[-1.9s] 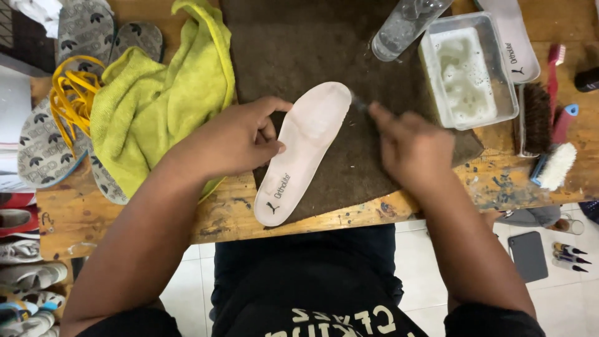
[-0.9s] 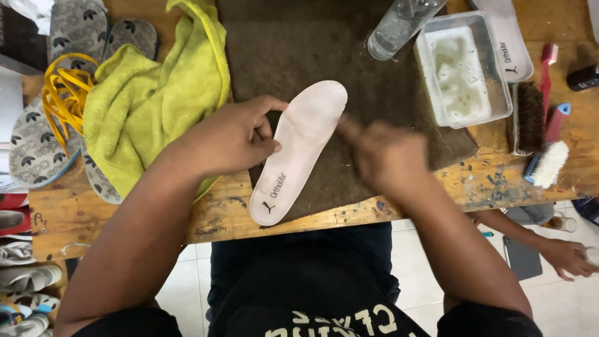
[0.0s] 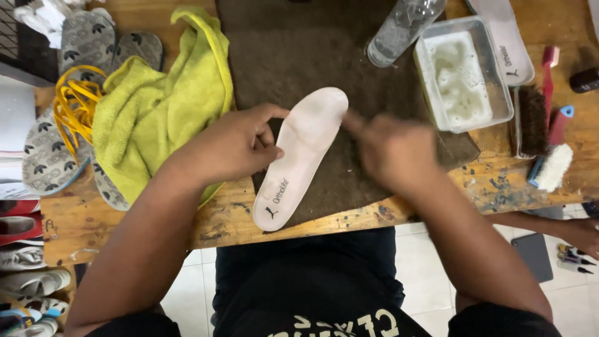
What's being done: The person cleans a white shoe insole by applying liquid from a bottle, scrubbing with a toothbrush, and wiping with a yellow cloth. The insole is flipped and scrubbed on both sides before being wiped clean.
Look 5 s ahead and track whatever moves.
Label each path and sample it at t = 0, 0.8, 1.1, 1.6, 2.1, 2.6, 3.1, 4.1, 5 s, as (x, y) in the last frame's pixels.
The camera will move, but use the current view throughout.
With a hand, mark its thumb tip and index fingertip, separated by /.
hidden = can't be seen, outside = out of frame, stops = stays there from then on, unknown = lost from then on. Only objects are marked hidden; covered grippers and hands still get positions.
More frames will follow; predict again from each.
gray toothbrush with white bristles: (346, 118) (341, 126) (351, 110) (350, 112) (383, 106) (479, 106) (360, 111) (338, 127) (349, 116)
right hand: (364, 139)/(343, 116) (352, 137)/(344, 132) (370, 127)/(354, 109) (365, 133)/(348, 113) (404, 124)/(396, 117) (488, 117)/(484, 105) (380, 134)/(366, 117) (362, 147)/(343, 130) (364, 137)/(345, 117)

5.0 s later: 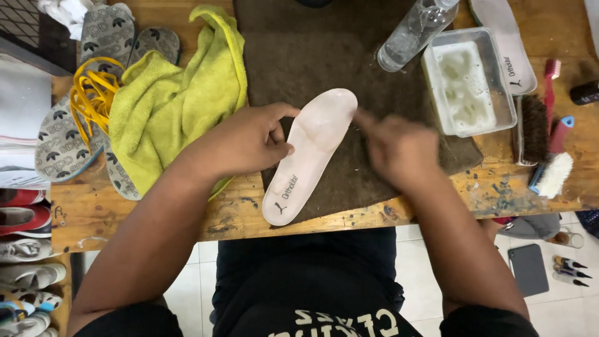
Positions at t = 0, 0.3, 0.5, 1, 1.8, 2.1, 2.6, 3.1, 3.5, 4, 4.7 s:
gray toothbrush with white bristles: (358, 116) (359, 115) (361, 108) (339, 133) (370, 115) (349, 134) (370, 113) (364, 119) (370, 118) (368, 123) (359, 135)
left hand: (288, 149)/(296, 113) (288, 149)/(297, 113) (289, 150)/(297, 114) (289, 149)/(297, 114) (369, 237)/(381, 190) (365, 213)/(386, 171) (349, 185)/(380, 145) (327, 185)/(287, 146) (315, 181)/(288, 145) (312, 179)/(287, 139) (312, 180)/(287, 140)
right hand: (372, 137)/(353, 117) (374, 134)/(358, 116) (377, 132)/(363, 111) (355, 149)/(339, 135) (393, 135)/(380, 111) (373, 149)/(355, 133) (393, 127)/(379, 110) (383, 138)/(373, 115) (396, 137)/(382, 116) (389, 146)/(378, 132) (378, 152)/(366, 145)

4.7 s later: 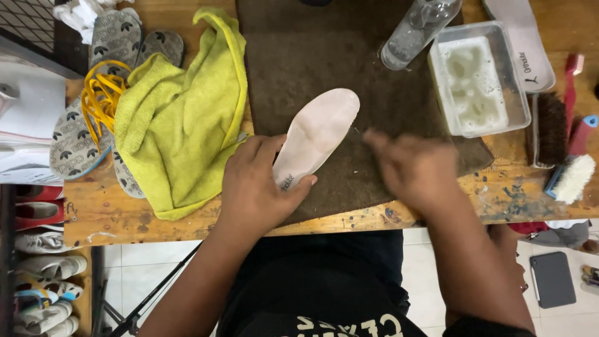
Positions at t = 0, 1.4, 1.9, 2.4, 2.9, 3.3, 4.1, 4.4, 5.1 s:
gray toothbrush with white bristles: (361, 134) (357, 136) (373, 115) (353, 131) (369, 118) (366, 107) (369, 108) (355, 128) (351, 129)
right hand: (380, 151)/(368, 144) (376, 152)/(368, 141) (390, 134)/(381, 119) (377, 152)/(356, 134) (388, 134)/(374, 120) (389, 126)/(369, 104) (387, 130)/(364, 104) (373, 146)/(347, 123) (367, 149)/(343, 127)

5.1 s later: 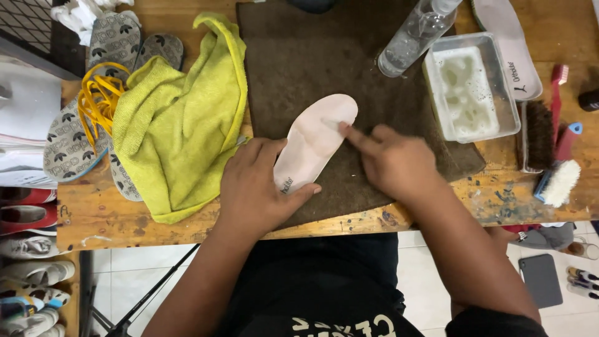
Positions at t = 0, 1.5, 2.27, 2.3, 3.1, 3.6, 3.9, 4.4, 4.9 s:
gray toothbrush with white bristles: (350, 132) (356, 127) (357, 126) (364, 113) (354, 132) (338, 129) (356, 116) (353, 105) (352, 110)
right hand: (366, 152)/(342, 130) (370, 150)/(348, 127) (375, 140)/(354, 117) (381, 134)/(360, 111) (367, 153)/(347, 133) (357, 146)/(332, 127) (364, 135)/(356, 125) (370, 123)/(351, 105) (362, 135)/(350, 118)

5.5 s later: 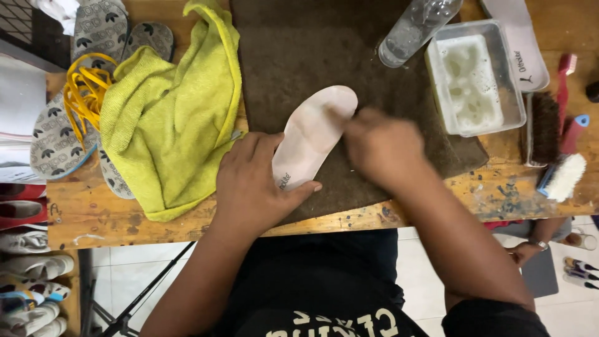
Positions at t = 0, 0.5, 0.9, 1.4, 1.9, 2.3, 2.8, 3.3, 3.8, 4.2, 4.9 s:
gray toothbrush with white bristles: (337, 117) (347, 108) (328, 125) (338, 126) (339, 129) (329, 138) (333, 145) (348, 137) (353, 129) (339, 150) (335, 133)
right hand: (347, 138)/(340, 130) (357, 135)/(354, 127) (348, 146)/(323, 122) (353, 144)/(331, 125) (356, 150)/(331, 128) (348, 157)/(321, 137) (356, 162)/(328, 142) (371, 157)/(343, 133) (378, 150)/(351, 129) (364, 160)/(333, 146) (354, 150)/(329, 131)

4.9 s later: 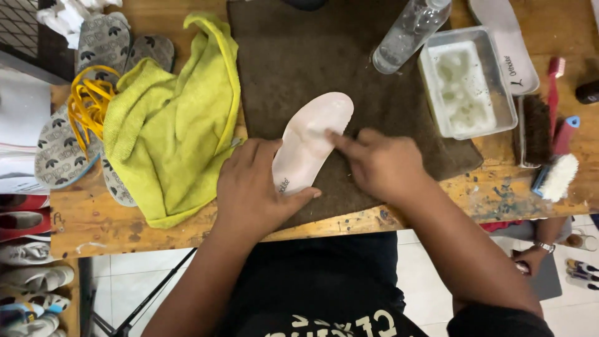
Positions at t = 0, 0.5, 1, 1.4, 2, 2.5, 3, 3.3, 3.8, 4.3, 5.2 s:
gray toothbrush with white bristles: (334, 139) (326, 133) (334, 127) (325, 131) (352, 107) (364, 85) (378, 87) (379, 90) (375, 91) (372, 91) hidden
yellow cloth: (172, 130) (172, 130) (172, 130) (172, 130) (172, 130) (172, 130) (176, 109) (172, 105) (333, 203) (360, 139) (345, 96)
left hand: (316, 192)/(281, 145) (318, 191)/(281, 143) (318, 191)/(282, 144) (318, 190)/(281, 141) (319, 191)/(282, 141) (319, 190)/(281, 141) (235, 151)/(186, 108) (197, 136)/(173, 103) (312, 263)/(287, 202) (308, 206)/(297, 154) (304, 193)/(297, 156)
right hand: (352, 154)/(328, 136) (345, 151)/(320, 132) (347, 145)/(334, 138) (339, 148)/(318, 132) (361, 126)/(358, 119) (379, 108)/(360, 82) (391, 109)/(384, 86) (379, 114)/(376, 96) (339, 284)/(392, 222) (376, 156)/(358, 115) (353, 108)/(335, 77)

